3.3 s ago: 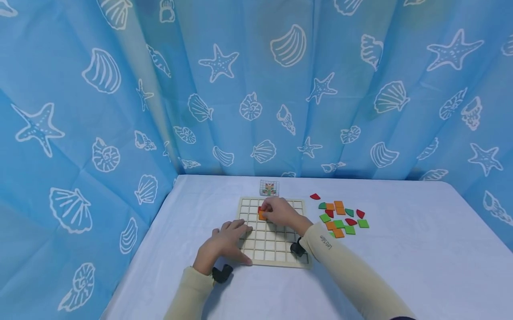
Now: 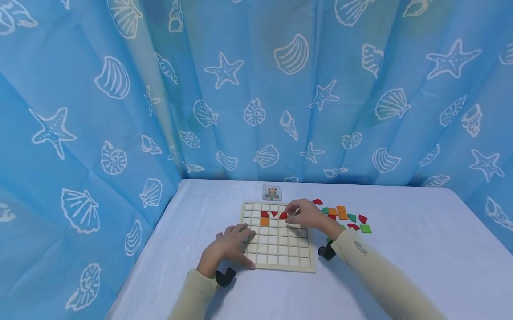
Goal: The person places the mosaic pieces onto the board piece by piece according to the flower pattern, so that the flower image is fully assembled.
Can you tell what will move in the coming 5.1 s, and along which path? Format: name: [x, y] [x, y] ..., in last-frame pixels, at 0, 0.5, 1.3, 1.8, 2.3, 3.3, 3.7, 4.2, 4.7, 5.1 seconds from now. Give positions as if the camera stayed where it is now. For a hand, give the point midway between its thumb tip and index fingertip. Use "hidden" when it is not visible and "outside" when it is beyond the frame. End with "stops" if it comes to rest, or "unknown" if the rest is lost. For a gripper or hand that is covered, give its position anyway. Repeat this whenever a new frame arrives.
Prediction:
orange square tile: [341, 238] [341, 238] [341, 238] [341, 238] [340, 239] [342, 238] [341, 226] [329, 215] [320, 214] [313, 210]
right hand: [287, 214] [312, 209] [336, 221] [339, 236] [338, 238] [339, 237] [336, 225] [324, 214] [317, 212] [311, 207]

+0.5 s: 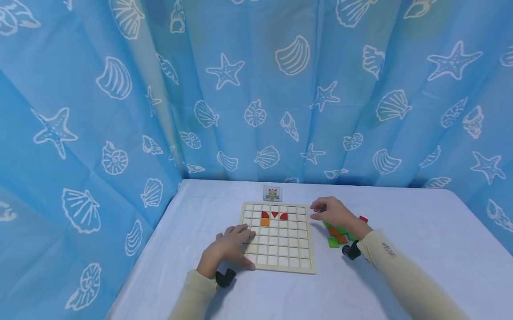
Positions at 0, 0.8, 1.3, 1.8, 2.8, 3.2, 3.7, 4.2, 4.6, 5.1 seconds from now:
orange square tile: [341, 239] [341, 239] [341, 239] [341, 240] [342, 239] [342, 227] [330, 216] [321, 215] [313, 211] [306, 198]
right hand: [312, 210] [336, 222] [339, 237] [338, 239] [339, 238] [337, 226] [325, 215] [317, 213] [312, 209] [305, 195]

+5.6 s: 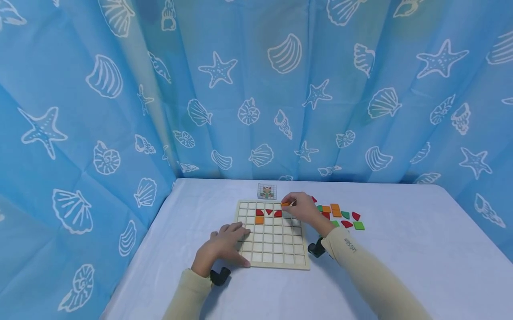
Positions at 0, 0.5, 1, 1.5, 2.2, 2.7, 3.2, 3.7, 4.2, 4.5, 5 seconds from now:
orange square tile: [285, 204] [272, 213] [269, 218] stops
right hand: [285, 204] [275, 211] [272, 215] [272, 217] [271, 218] [271, 218] [270, 215] [280, 212] [293, 208] [300, 206] [310, 203]

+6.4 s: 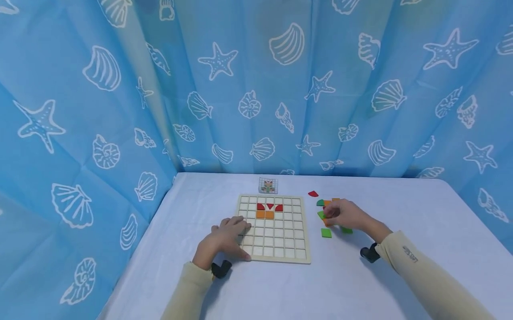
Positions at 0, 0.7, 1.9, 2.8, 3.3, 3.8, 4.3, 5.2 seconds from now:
orange square tile: [328, 221] [328, 221] [328, 219] [314, 205] [302, 206] [296, 203] [284, 207] [277, 215]
right hand: [325, 217] [324, 219] [326, 219] [312, 203] [301, 203] [295, 201] [285, 205] [281, 213]

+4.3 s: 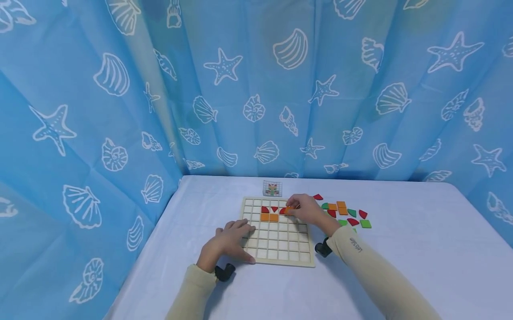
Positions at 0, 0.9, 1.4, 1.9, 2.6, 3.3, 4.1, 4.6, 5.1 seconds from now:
orange square tile: [288, 210] [282, 218] stops
right hand: [290, 208] [285, 216] [286, 218] [286, 218] [286, 218] [285, 218] [324, 207] [338, 208] [340, 209]

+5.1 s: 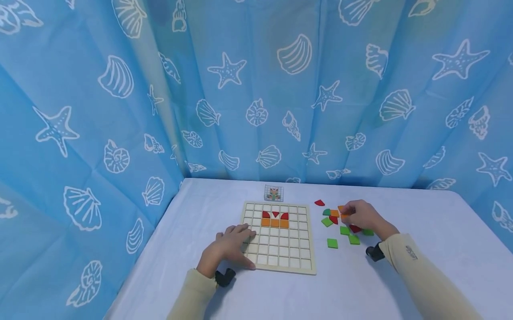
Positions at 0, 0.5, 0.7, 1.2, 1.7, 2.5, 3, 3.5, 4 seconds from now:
orange square tile: [345, 216] [345, 215] [345, 215] [345, 215] [345, 215] [350, 205] [330, 204] [312, 206] [291, 211]
right hand: [342, 216] [342, 214] [343, 216] [343, 216] [343, 215] [345, 206] [328, 205] [312, 206] [291, 210]

